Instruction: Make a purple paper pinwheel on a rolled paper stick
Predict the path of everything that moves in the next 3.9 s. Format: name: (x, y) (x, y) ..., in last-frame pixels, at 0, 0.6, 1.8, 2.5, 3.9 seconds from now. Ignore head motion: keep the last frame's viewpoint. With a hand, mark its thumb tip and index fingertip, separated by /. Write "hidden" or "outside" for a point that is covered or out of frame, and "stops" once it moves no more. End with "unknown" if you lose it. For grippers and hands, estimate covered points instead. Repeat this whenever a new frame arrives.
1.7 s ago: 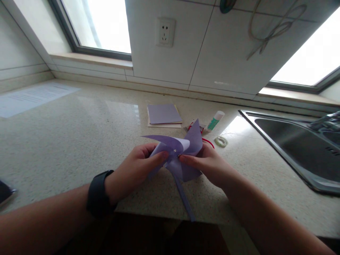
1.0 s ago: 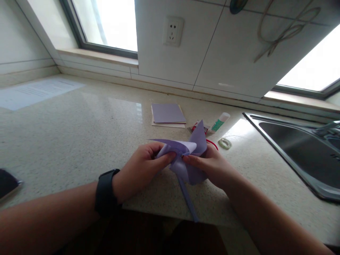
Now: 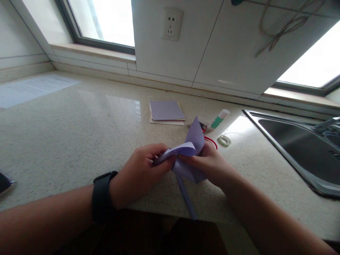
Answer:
purple paper pinwheel: (183, 155) (181, 156) (191, 202) (188, 155) (189, 158)
rolled purple paper stick: (184, 192) (185, 193) (181, 162) (190, 194) (191, 203)
left hand: (174, 158)/(174, 164) (178, 158)/(173, 166) (183, 190)/(188, 187) (183, 158)/(181, 163) (186, 159)/(187, 166)
right hand: (177, 156)/(178, 156) (177, 159)/(175, 153) (210, 198)/(189, 187) (183, 162)/(184, 154) (192, 162)/(186, 148)

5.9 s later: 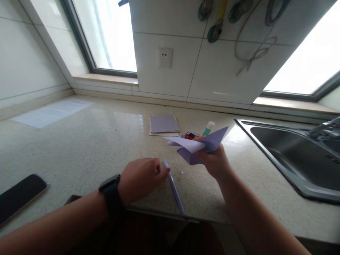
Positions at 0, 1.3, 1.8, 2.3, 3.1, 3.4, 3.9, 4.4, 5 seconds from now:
purple paper pinwheel: (195, 147) (207, 144) (207, 144) (198, 178) (194, 175) stops
rolled purple paper stick: (174, 188) (157, 162) (169, 163) (180, 149) (186, 162) (188, 161) (189, 161) (189, 161) (189, 157)
left hand: (169, 167)/(157, 175) (160, 149)/(161, 149) (169, 162)/(170, 165) (182, 152)/(183, 148) (181, 164)/(191, 160) (182, 167)/(191, 160) (184, 170)/(194, 160) (184, 168)/(194, 160) (188, 164)/(192, 163)
right hand: (191, 149)/(192, 144) (207, 144)/(206, 140) (205, 144)/(205, 140) (197, 177)/(196, 172) (200, 170)/(195, 165) (200, 171)/(194, 166) (199, 170)/(193, 166) (200, 168)/(194, 167) (192, 168)/(193, 165)

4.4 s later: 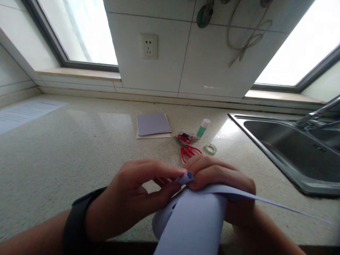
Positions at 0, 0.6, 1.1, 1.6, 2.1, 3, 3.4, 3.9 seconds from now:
purple paper pinwheel: (194, 205) (191, 201) (190, 206) (189, 206) (187, 205) (190, 209) (190, 209) (190, 214)
rolled purple paper stick: (183, 180) (182, 181) (184, 185) (176, 174) (177, 173) (173, 178) (175, 181) hidden
left hand: (177, 190)/(189, 181) (181, 193)/(187, 189) (173, 189)/(185, 188) (176, 193)/(184, 189) (170, 198)/(181, 189) (177, 204)/(175, 203) (177, 200)/(176, 206) (173, 196)/(175, 206)
right hand: (200, 200)/(190, 194) (188, 193)/(188, 189) (204, 203)/(188, 196) (192, 200)/(187, 196) (190, 203)/(184, 192) (188, 208)/(179, 200) (190, 215)/(180, 202) (189, 217)/(178, 212)

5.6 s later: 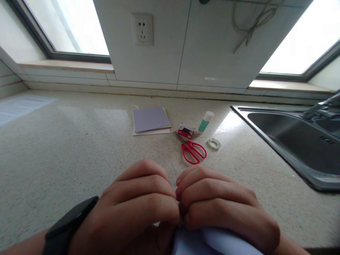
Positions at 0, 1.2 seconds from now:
left hand: (185, 212)/(176, 226) (175, 213)/(180, 220)
right hand: (198, 242)/(182, 232) (208, 239)/(187, 229)

